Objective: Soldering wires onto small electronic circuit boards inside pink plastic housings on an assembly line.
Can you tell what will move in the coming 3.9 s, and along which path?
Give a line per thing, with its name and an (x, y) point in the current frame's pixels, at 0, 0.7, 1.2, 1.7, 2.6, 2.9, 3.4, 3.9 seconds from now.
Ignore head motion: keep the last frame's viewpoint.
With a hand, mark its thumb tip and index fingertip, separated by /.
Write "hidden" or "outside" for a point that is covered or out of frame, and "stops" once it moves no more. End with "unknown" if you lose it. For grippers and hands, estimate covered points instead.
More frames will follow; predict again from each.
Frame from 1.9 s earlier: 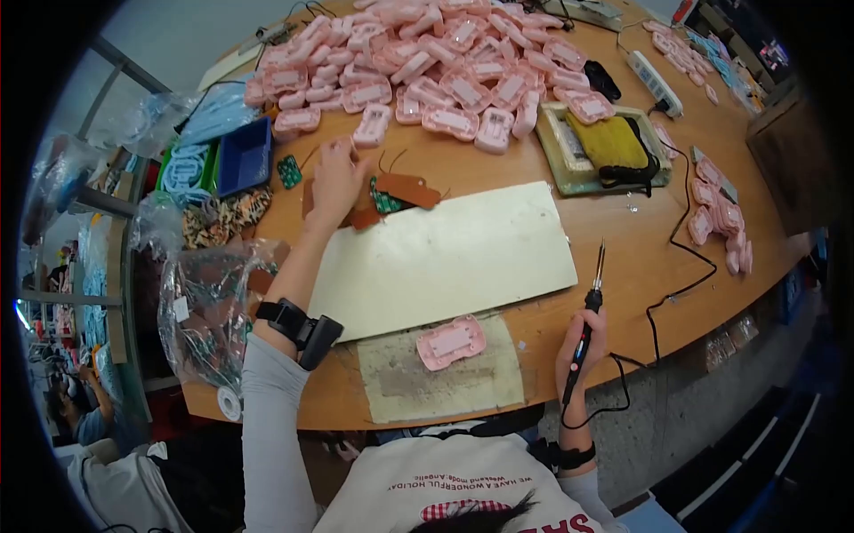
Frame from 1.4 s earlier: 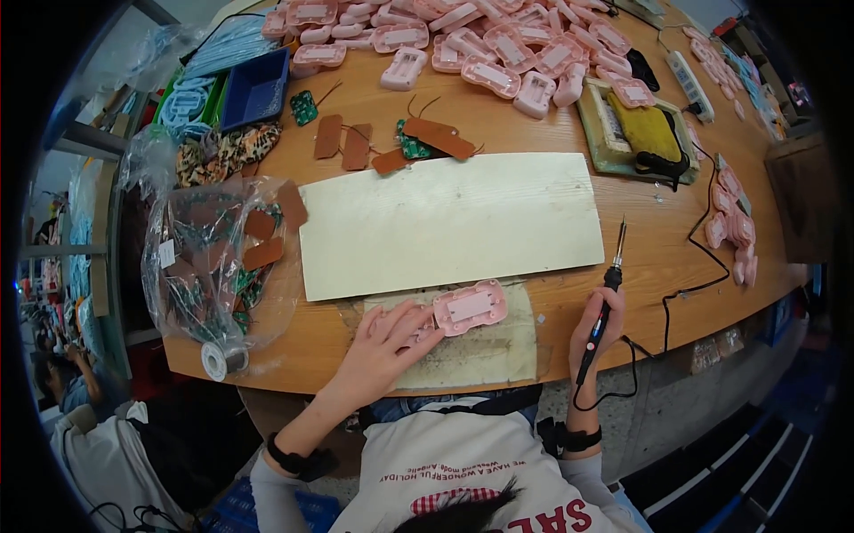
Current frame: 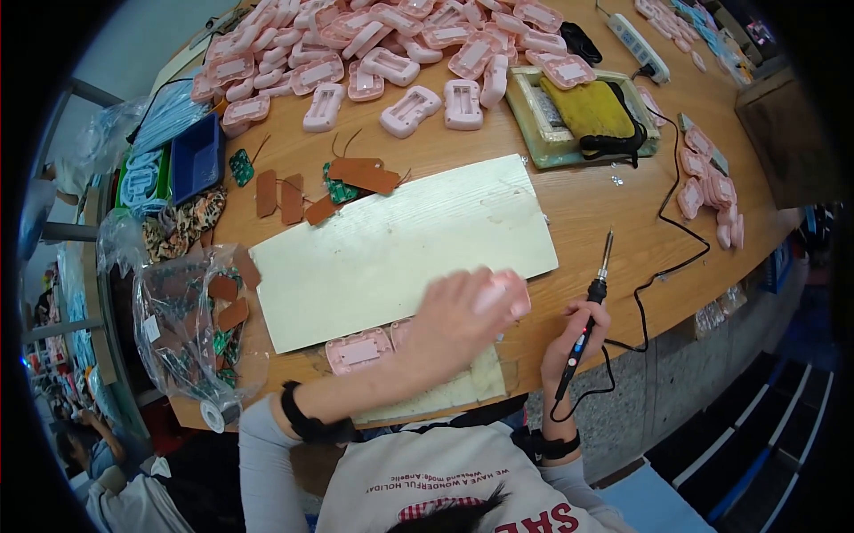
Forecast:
pink plastic housing: (502, 297) (484, 316) stops
pink plastic housing: (410, 111) (411, 108) (385, 229) (332, 409) (366, 392) stops
pink plastic housing: (323, 107) (323, 107) (323, 107) (323, 107) (323, 107) (346, 106) (349, 12) (343, 88)
left hand: (502, 315)/(511, 286) (409, 132)/(401, 93) (371, 234)/(390, 218) (340, 432)/(328, 401) (318, 181)/(308, 165) (349, 129)/(335, 94) (349, 25)/(329, 1) (339, 113)/(330, 79)
right hand: (580, 307)/(580, 305) (590, 306)/(587, 306) (594, 306)/(587, 305) (594, 297)/(587, 297) stops

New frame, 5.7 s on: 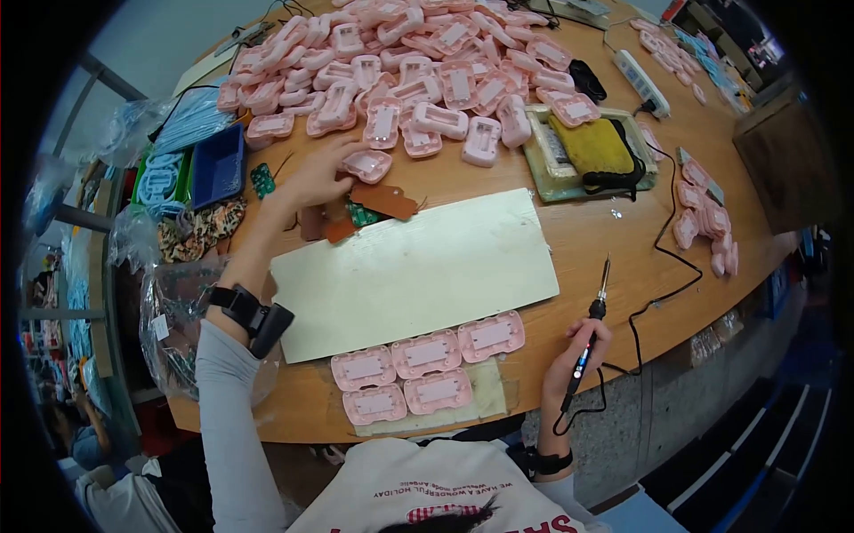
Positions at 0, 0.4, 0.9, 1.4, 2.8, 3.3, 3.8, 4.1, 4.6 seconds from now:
black soldering iron: (590, 336) (593, 331) (621, 344) (623, 344) (622, 336) (621, 336) (622, 336) (617, 335) (625, 332)
pink plastic housing: (367, 165) (440, 313) (521, 370) hidden (497, 374) stops
left hand: (351, 176)/(364, 146) (436, 339)/(446, 285) (539, 405)/(547, 364) (535, 401)/(550, 378) (446, 420)/(442, 383) (414, 382)/(395, 340) (405, 222)/(382, 177) (382, 202)/(370, 181) (332, 365)/(320, 344)
right hand: (588, 325)/(584, 325) (591, 323)/(587, 323) (623, 338)/(614, 337) (625, 336)/(619, 334) (624, 331)/(615, 333) stops

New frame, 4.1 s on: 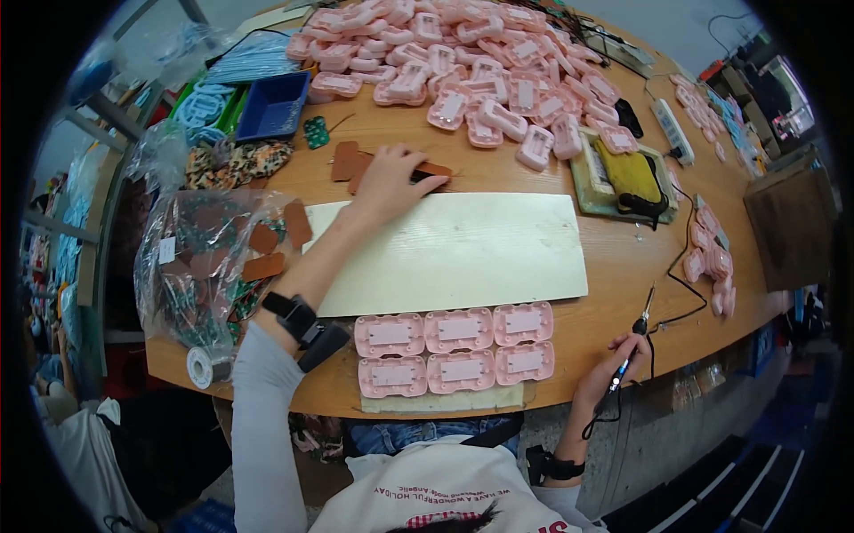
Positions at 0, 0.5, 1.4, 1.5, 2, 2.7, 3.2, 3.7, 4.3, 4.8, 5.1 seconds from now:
black soldering iron: (632, 344) (640, 340) (614, 354) (610, 356) (587, 367) (413, 419) (639, 378) (597, 396) (548, 438) (536, 414) (517, 433)
strand of solder wire: hidden hidden hidden hidden (228, 449) (304, 431) (279, 402) (309, 442) (491, 464) (426, 486) (481, 482)
left hand: (438, 179)/(427, 158) (363, 324)/(358, 296) (265, 355)/(243, 354) (273, 358)/(267, 349) (263, 456)/(278, 458) (232, 452)/(228, 448) (210, 413)/(206, 422) (303, 455)/(289, 437) (462, 460)/(462, 451) (353, 508)/(345, 501) outside
right hand: (634, 340)/(627, 339) (639, 335)/(629, 341) (543, 289)/(529, 284) (570, 295)/(555, 289) (586, 377)/(579, 362) (391, 443)/(405, 435) (599, 394)/(631, 389) (563, 415)/(594, 406) (507, 474)/(542, 459) (517, 447)/(537, 430) (497, 470)/(519, 456)

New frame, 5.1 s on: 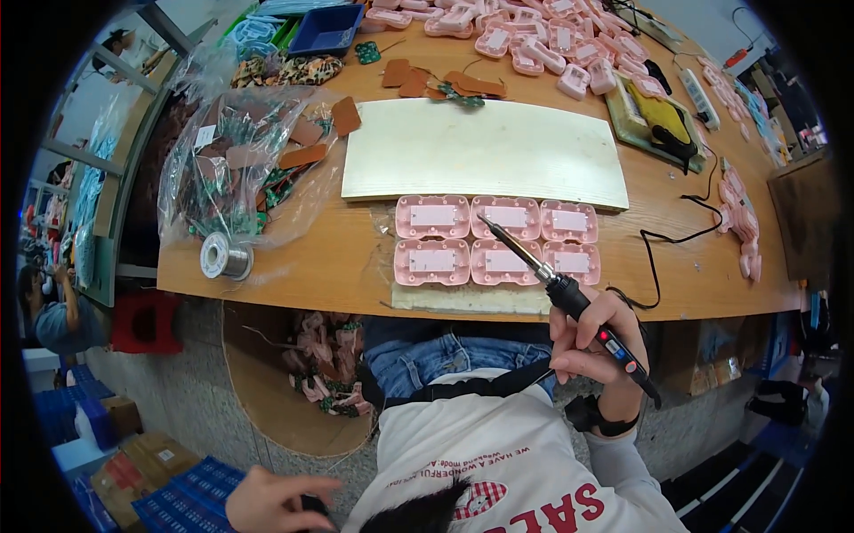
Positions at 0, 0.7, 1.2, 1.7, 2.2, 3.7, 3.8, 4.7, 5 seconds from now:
black soldering iron: (578, 308) (563, 255) (582, 210) (554, 256) (532, 261) (523, 264) stops
strand of solder wire: (531, 384) (511, 304) (384, 247) (417, 232) (436, 225) hidden (437, 229) stops
left hand: (330, 504)/(326, 483) (489, 315)/(492, 312) (377, 242)/(376, 244) (399, 238)/(392, 233) (416, 239)/(410, 229) unknown
right hand: (553, 362)/(581, 340) (526, 295)/(548, 275) (618, 213)/(586, 204) (563, 256)/(576, 252) (531, 273)/(541, 254) (523, 274)/(532, 256) stops

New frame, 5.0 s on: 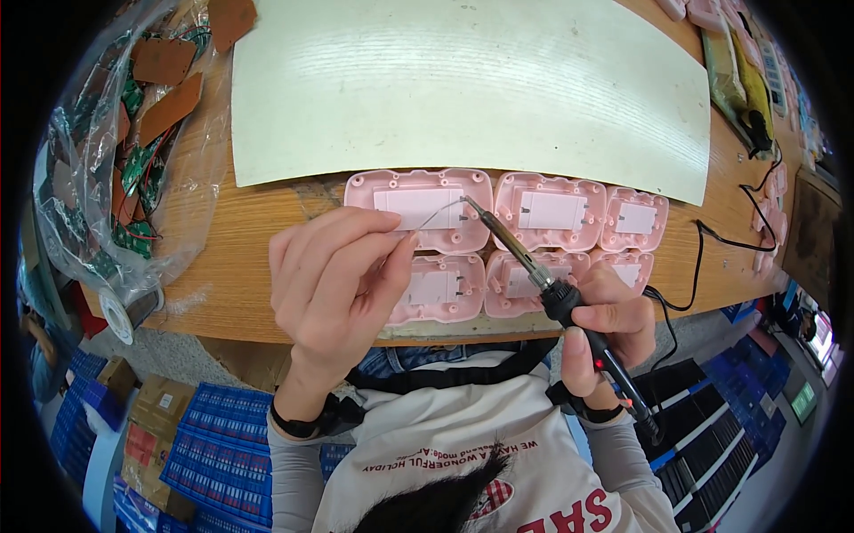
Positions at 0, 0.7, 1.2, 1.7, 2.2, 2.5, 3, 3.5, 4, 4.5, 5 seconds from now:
black soldering iron: (567, 310) (575, 326) (566, 323) (565, 323) (576, 351) (570, 335) (564, 325) (562, 324) (578, 350) (586, 358) (568, 361)
strand of solder wire: (426, 223) (431, 238) (433, 237) (432, 237) (420, 285) (435, 237) (438, 235) (439, 233) (425, 281) (438, 296) (439, 290)
left hand: (398, 238)/(389, 240) (400, 254)/(391, 256) (401, 254)/(394, 259) (398, 256)/(395, 253) (397, 296)/(386, 300) (404, 257)/(396, 261) (408, 253)/(400, 256) (408, 251)/(400, 254) (401, 290)/(393, 298) (410, 309)/(402, 314) (409, 305)/(403, 307)
right hand: (560, 329)/(586, 309) (574, 342)/(595, 325) (565, 343)/(584, 325) (563, 341)/(583, 323) (571, 368)/(591, 354) (566, 351)/(587, 337) (560, 342)/(580, 327) (558, 340)/(578, 327) (574, 369)/(598, 352) (569, 385)/(605, 359) (559, 377)/(594, 357)

